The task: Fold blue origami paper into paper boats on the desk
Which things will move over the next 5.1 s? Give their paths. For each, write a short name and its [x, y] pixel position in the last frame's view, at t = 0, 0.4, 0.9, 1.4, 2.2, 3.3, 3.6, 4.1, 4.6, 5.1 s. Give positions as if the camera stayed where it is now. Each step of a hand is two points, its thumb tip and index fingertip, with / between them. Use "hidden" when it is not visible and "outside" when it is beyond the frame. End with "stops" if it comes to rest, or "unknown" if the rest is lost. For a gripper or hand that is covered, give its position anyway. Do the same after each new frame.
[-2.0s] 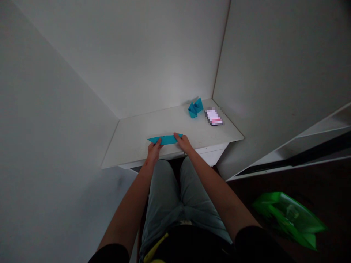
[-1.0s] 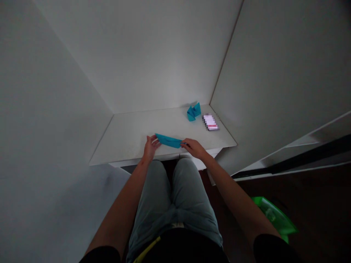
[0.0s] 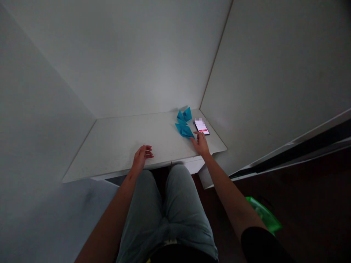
blue origami paper: [185, 131] [186, 131] [185, 132] [168, 140] [155, 122] [155, 123] [157, 125] [155, 125] [155, 122] [156, 120]
left hand: [145, 145]/[150, 148] [146, 145]/[150, 148] [148, 146]/[150, 148] [162, 145]/[156, 134] [151, 120]/[152, 117] [154, 118]/[154, 120] [156, 120]/[156, 120] [154, 117]/[156, 122] [159, 124]/[158, 121] [157, 120]/[156, 115]
right hand: [191, 138]/[193, 133] [195, 138]/[193, 134] [194, 139]/[193, 135] [173, 140]/[172, 134] unknown

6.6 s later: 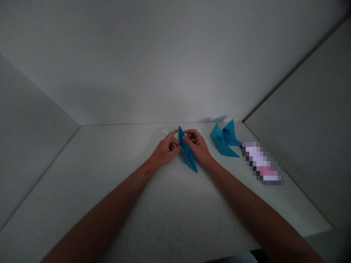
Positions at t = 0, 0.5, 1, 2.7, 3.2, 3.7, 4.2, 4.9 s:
blue origami paper: [187, 151] [180, 152] [181, 156] [185, 135] [182, 138] [185, 137] [180, 141] [178, 144]
left hand: [179, 147]/[180, 131] [177, 142]/[178, 143] [178, 137]/[181, 142] [179, 143]/[178, 126] [177, 141]/[177, 129] [175, 144]/[181, 128] [171, 134]/[175, 128] [167, 137]/[170, 139]
right hand: [183, 138]/[184, 133] [180, 141]/[182, 139] [177, 143]/[181, 140] [187, 135]/[188, 138] [185, 142]/[185, 145] [181, 142]/[178, 138] [188, 140]/[190, 139] [186, 136]/[186, 138]

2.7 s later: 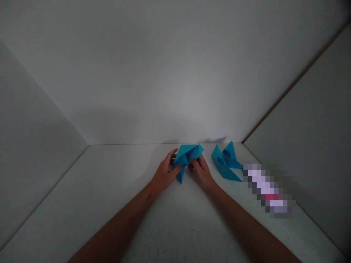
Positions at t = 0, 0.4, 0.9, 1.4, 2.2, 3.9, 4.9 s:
blue origami paper: [186, 156] [184, 160] [186, 159] [181, 163] [179, 166] [175, 171] [178, 174]
left hand: [181, 165]/[180, 148] [178, 162]/[178, 150] [177, 166]/[182, 150] [173, 157]/[177, 150] [169, 159]/[172, 161] [176, 159]/[174, 156] [181, 163]/[177, 163]
right hand: [188, 157]/[189, 159] [186, 164]/[186, 167] [183, 164]/[180, 160] [189, 162]/[191, 161] [187, 158]/[187, 160] [190, 181]/[187, 160] [183, 163]/[179, 151]

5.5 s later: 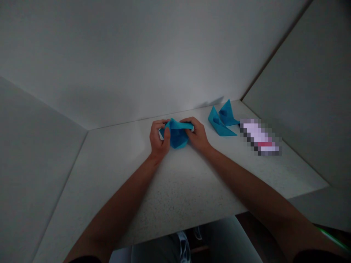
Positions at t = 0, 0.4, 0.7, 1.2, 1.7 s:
blue origami paper: [178, 134] [172, 132] [177, 123] [169, 124] [166, 140]
left hand: [168, 128]/[167, 129] [144, 121]/[145, 123] [162, 120]/[154, 117] [145, 115]/[144, 119] [144, 119]/[137, 115]
right hand: [185, 128]/[180, 123] [187, 119]/[187, 118] [195, 114]/[196, 110] [192, 116]/[194, 113] [185, 129]/[186, 114]

